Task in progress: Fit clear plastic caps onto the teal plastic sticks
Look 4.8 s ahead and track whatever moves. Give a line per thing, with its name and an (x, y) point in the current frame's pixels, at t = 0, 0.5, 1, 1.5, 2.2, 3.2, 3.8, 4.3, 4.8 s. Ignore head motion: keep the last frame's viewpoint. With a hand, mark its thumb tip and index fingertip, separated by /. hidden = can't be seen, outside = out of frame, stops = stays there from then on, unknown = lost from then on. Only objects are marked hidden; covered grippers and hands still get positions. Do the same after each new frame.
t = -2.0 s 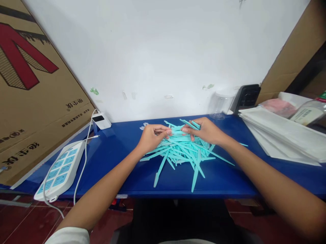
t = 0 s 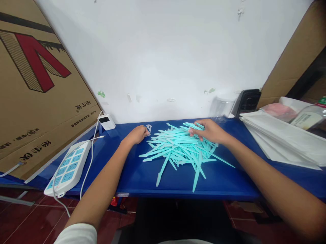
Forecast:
clear plastic cap: (148, 133) (157, 130) (170, 131) (171, 132) (174, 133) hidden hidden hidden hidden
clear plastic cap: hidden hidden hidden hidden hidden (148, 132) (166, 129) (169, 129) (170, 129)
left hand: (150, 133)/(148, 136) (158, 126)/(159, 128) (170, 132)/(171, 131) (171, 131)/(172, 131) (175, 133)/(175, 132) (150, 134)/(148, 135) (167, 130)/(167, 127) (170, 129)/(170, 128) (171, 129)/(171, 129)
right hand: (189, 132)/(194, 135) (189, 131)/(193, 136) (188, 135)/(188, 139) (187, 136)/(188, 140) (186, 132)/(186, 138) (190, 131)/(194, 134) (189, 130)/(191, 136) (188, 131)/(190, 137) (188, 132)/(185, 130)

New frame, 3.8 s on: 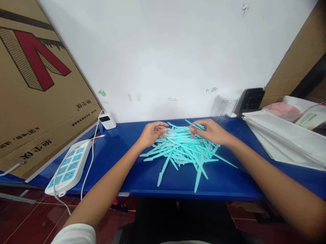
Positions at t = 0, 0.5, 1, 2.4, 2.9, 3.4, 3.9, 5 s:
bunch of teal plastic sticks: (197, 125) (197, 127) (200, 127) (200, 119) (198, 121) (196, 125) (199, 126) (196, 128)
clear plastic cap: hidden hidden hidden hidden hidden (152, 128) (163, 125) (173, 132)
left hand: (168, 130)/(168, 127) (171, 129)/(171, 128) (172, 129)/(172, 128) (169, 132)/(170, 133) (151, 127)/(154, 124) (152, 130)/(154, 130) (163, 126)/(164, 126) (175, 134)/(176, 134)
right hand: (190, 130)/(193, 136) (189, 130)/(191, 137) (189, 132)/(186, 130) (196, 122)/(196, 127) (195, 123)/(197, 132) (193, 126)/(197, 132) (190, 129)/(190, 132) (187, 134)/(184, 131)

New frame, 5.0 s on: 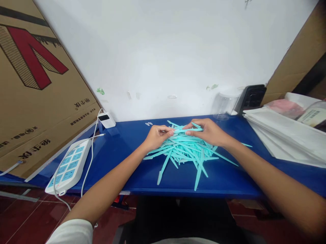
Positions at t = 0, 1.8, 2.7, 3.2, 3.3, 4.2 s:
bunch of teal plastic sticks: (196, 127) (202, 114) (200, 114) (194, 118) (192, 121) (186, 128)
clear plastic cap: hidden hidden (150, 126) (166, 124) (168, 126) (172, 129)
left hand: (175, 133)/(176, 133) (148, 129)/(154, 125) (150, 128)/(149, 129) (165, 124)/(165, 124) (168, 126)/(168, 125) (174, 128)/(172, 130)
right hand: (187, 132)/(184, 130) (203, 116)/(199, 115) (202, 116)/(199, 114) (198, 120)/(197, 119) (196, 122)/(195, 121) (191, 129)/(189, 127)

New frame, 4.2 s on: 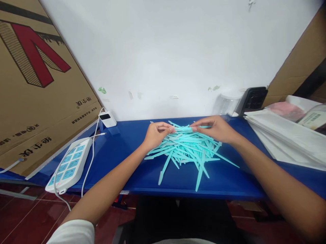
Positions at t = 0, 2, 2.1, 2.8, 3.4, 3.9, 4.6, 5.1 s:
clear plastic cap: (152, 123) (152, 123) (152, 123) (152, 123) (150, 122) (142, 124) (126, 128) (126, 128)
left hand: (176, 128)/(173, 130) (169, 130)/(170, 130) (168, 129)/(170, 130) (174, 137)/(172, 129) (150, 130)/(157, 123) (140, 130)/(137, 130) (184, 157)/(185, 125) (191, 159)/(182, 152)
right hand: (193, 129)/(190, 127) (255, 116)/(254, 118) (251, 115)/(252, 117) (210, 131)/(213, 132) (211, 130)/(213, 131) (211, 131)/(212, 131) (203, 126)/(204, 128) (202, 144)/(205, 143)

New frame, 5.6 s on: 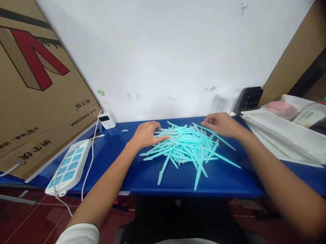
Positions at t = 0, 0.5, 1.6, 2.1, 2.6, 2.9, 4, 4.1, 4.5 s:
bunch of teal plastic sticks: hidden hidden (218, 126) (189, 127) (185, 132) (185, 133) (195, 125) (201, 119) (196, 127)
small bunch of clear plastic caps: hidden hidden hidden hidden (176, 135) (175, 134) (166, 123) (150, 116) (126, 129)
left hand: (169, 137)/(159, 133) (177, 143)/(169, 134) (172, 134)/(169, 130) (173, 130)/(169, 137) (179, 135)/(175, 142) (178, 134)/(174, 141) (164, 121)/(157, 132) (151, 116)/(147, 126) (128, 126)/(124, 132)
right hand: (202, 124)/(206, 126) (204, 139)/(212, 140) (211, 127)/(221, 135) (193, 132)/(201, 136) (188, 139)/(195, 140) (188, 140)/(195, 141) (191, 129)/(195, 136) (195, 125)/(198, 131) (190, 130)/(196, 137)

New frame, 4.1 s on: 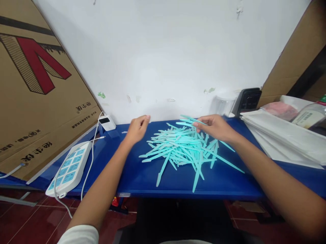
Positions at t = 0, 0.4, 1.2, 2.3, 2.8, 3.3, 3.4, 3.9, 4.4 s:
bunch of teal plastic sticks: (192, 122) (188, 129) (181, 137) (233, 128) (238, 132) stops
bunch of teal plastic sticks: hidden hidden hidden (211, 133) (211, 133) (206, 127) (207, 127) (191, 120) (181, 134)
small bunch of clear plastic caps: (149, 118) (126, 130) (127, 137) stops
left hand: (150, 118)/(147, 128) (128, 128)/(124, 134) (175, 137)/(173, 139) (150, 128)/(146, 131) (139, 130)/(136, 130) (141, 129)/(138, 130) (143, 128)/(140, 129) (160, 126)/(160, 124) (170, 131)/(166, 141)
right hand: (193, 126)/(197, 132) (189, 132)/(195, 138) (185, 142)/(192, 149) (234, 128)/(240, 134) (224, 121)/(230, 124) (204, 129)/(212, 135) (207, 130)/(214, 135) (196, 124)/(198, 129) (186, 138)/(187, 143)

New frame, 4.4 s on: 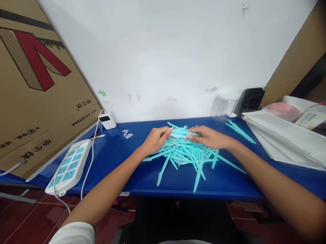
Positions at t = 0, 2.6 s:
bunch of teal plastic sticks: (182, 134) (222, 126)
left hand: (172, 130)/(168, 140) (138, 126)/(133, 128)
right hand: (187, 138)/(188, 142) (206, 140)/(215, 138)

